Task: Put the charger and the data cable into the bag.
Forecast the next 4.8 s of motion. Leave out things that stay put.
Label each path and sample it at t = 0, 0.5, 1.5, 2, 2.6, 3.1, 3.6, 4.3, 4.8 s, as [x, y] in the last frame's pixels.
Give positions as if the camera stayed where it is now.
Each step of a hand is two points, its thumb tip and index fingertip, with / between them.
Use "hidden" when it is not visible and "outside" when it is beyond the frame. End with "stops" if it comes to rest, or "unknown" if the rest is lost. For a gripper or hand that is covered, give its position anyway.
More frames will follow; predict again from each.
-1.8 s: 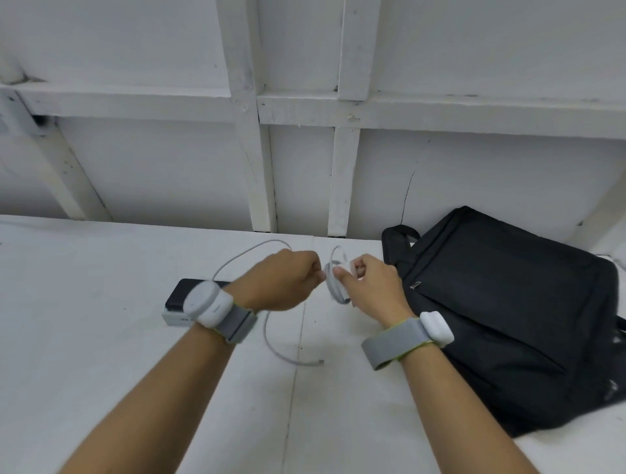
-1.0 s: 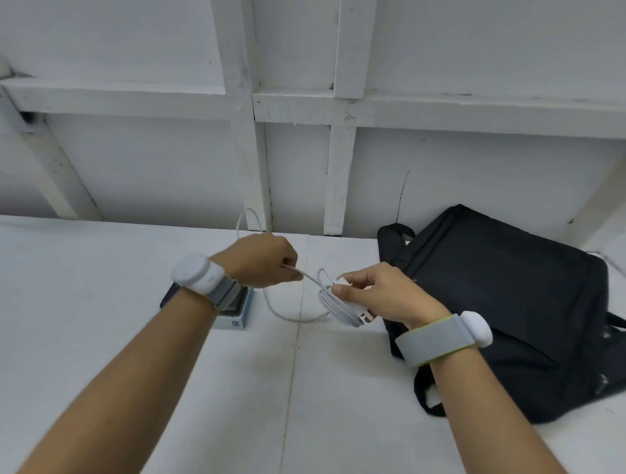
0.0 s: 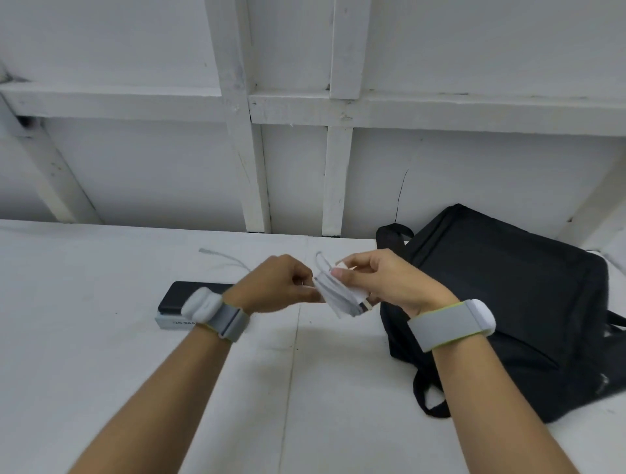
white charger with data cable: [341, 291] [357, 287] [343, 327] [350, 305] [357, 276] [364, 233] [360, 247] [333, 265] [334, 276]
left hand: [327, 294]/[301, 300] [326, 262]/[319, 269] [327, 282]/[312, 294] [286, 249]/[284, 262] [323, 290]/[322, 293] [331, 297]/[335, 323] [316, 272]/[327, 285] [326, 289]/[324, 309] [327, 267]/[324, 287]
right hand: [332, 269]/[328, 276] [349, 272]/[362, 276] [332, 308]/[334, 310] [340, 286]/[336, 285] [353, 254]/[357, 256] [376, 217]/[364, 226] [366, 230]/[364, 235] [334, 245]/[323, 265] [330, 256]/[340, 263]

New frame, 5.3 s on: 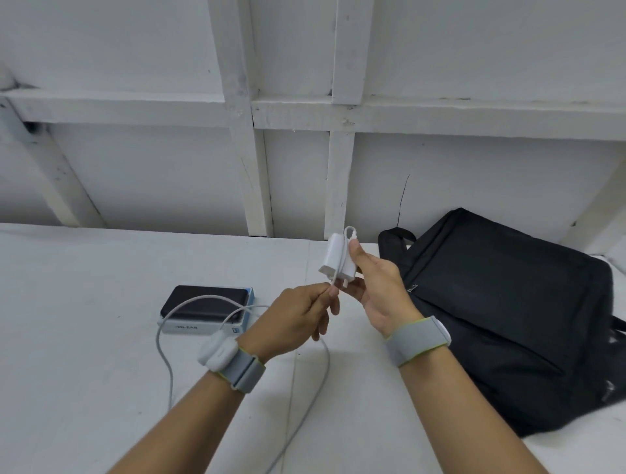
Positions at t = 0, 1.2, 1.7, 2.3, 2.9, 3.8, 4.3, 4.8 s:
white charger with data cable: [338, 258] [327, 286] [334, 269] [328, 307] [335, 266] [316, 324] [351, 262] [347, 300]
left hand: [338, 284]/[337, 311] [316, 261]/[316, 280] [328, 297]/[331, 318] [305, 280]/[287, 286] [332, 278]/[336, 294] [297, 280]/[287, 277] [338, 284]/[339, 308] [336, 314]/[311, 309]
right hand: [352, 242]/[337, 252] [329, 264]/[337, 274] [341, 258]/[349, 257] [327, 288]/[330, 290] [344, 255]/[349, 260] [311, 307]/[313, 305] [357, 246]/[362, 250] [352, 283]/[351, 286]

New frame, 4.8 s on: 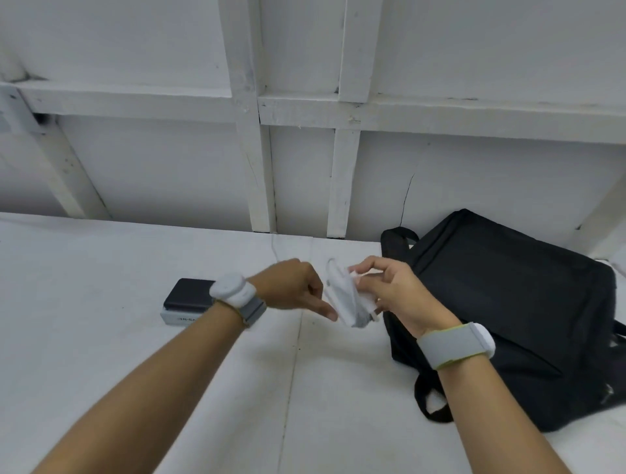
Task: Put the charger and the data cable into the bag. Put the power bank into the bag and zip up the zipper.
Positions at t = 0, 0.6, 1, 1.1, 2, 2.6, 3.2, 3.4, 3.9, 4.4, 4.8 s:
white charger with data cable: [348, 296] [355, 270] [348, 264] [342, 281] [339, 260] [363, 279] [349, 278] [331, 272] [356, 277] hidden hidden
black backpack: [509, 315] [509, 315] [509, 315] [509, 315] [509, 315] [509, 315] [505, 309] [472, 304] [456, 305] [452, 301] [445, 299]
left hand: [337, 311]/[312, 305] [339, 270]/[334, 281] [329, 296]/[323, 316] [322, 294]/[313, 310] [319, 288]/[317, 263] [371, 287]/[356, 277] [348, 282]/[342, 285] [330, 276]/[328, 277] [359, 285]/[340, 285] [345, 291]/[339, 270] [277, 308]/[276, 278]
right hand: [353, 280]/[352, 282] [358, 254]/[363, 259] [357, 248]/[351, 251] [345, 262]/[346, 265] [350, 248]/[355, 248] [372, 270]/[377, 271] [403, 310]/[395, 301] [367, 281]/[361, 274] [368, 228]/[361, 226] [354, 256]/[339, 246] [337, 297]/[334, 264]

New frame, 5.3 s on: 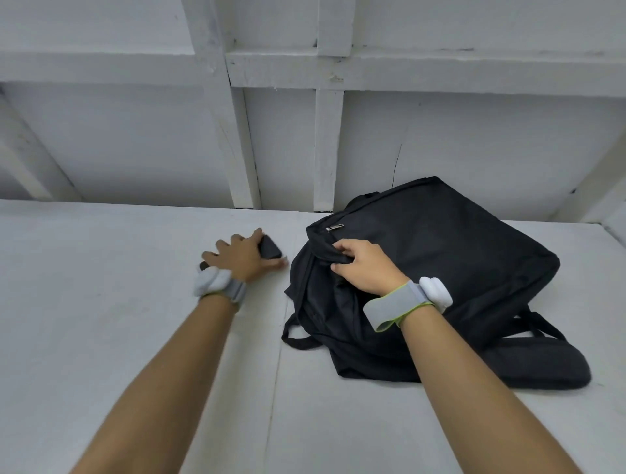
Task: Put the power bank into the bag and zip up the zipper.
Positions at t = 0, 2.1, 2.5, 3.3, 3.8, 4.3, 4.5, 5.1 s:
black backpack: [430, 276] [462, 269] [460, 276] [449, 276] [461, 283] [462, 289] [461, 288] [476, 292]
left hand: [288, 261]/[261, 240] [402, 312]/[394, 296] [365, 288]/[346, 306] [470, 334]/[483, 299] [477, 339]/[498, 308] [482, 388]/[483, 396] [485, 380]/[474, 390] [417, 372]/[386, 369]
right hand: [333, 265]/[325, 254] [380, 261]/[371, 257] [376, 293]/[364, 304] [511, 348]/[516, 343] [510, 387]/[508, 400] [516, 396]/[519, 408] [527, 395]/[522, 367] [522, 358]/[516, 364]

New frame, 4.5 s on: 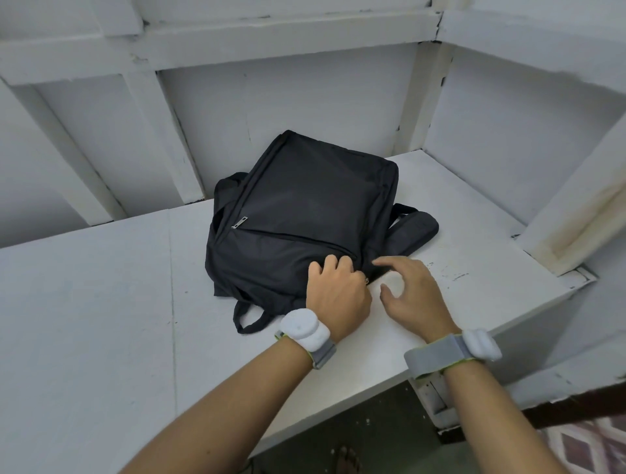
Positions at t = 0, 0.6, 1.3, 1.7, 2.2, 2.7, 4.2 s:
left hand: [352, 291]/[346, 302] [290, 305]/[269, 315] [258, 291]/[256, 301] [236, 291]/[231, 306] [217, 279]/[210, 291] [197, 248]/[186, 261] [250, 215]/[243, 207]
right hand: [382, 289]/[374, 270] [374, 264]/[373, 271] [281, 300]/[294, 297] [265, 302]/[280, 287] [253, 289]/[262, 287] [240, 292]/[253, 288] [351, 214]/[354, 191]

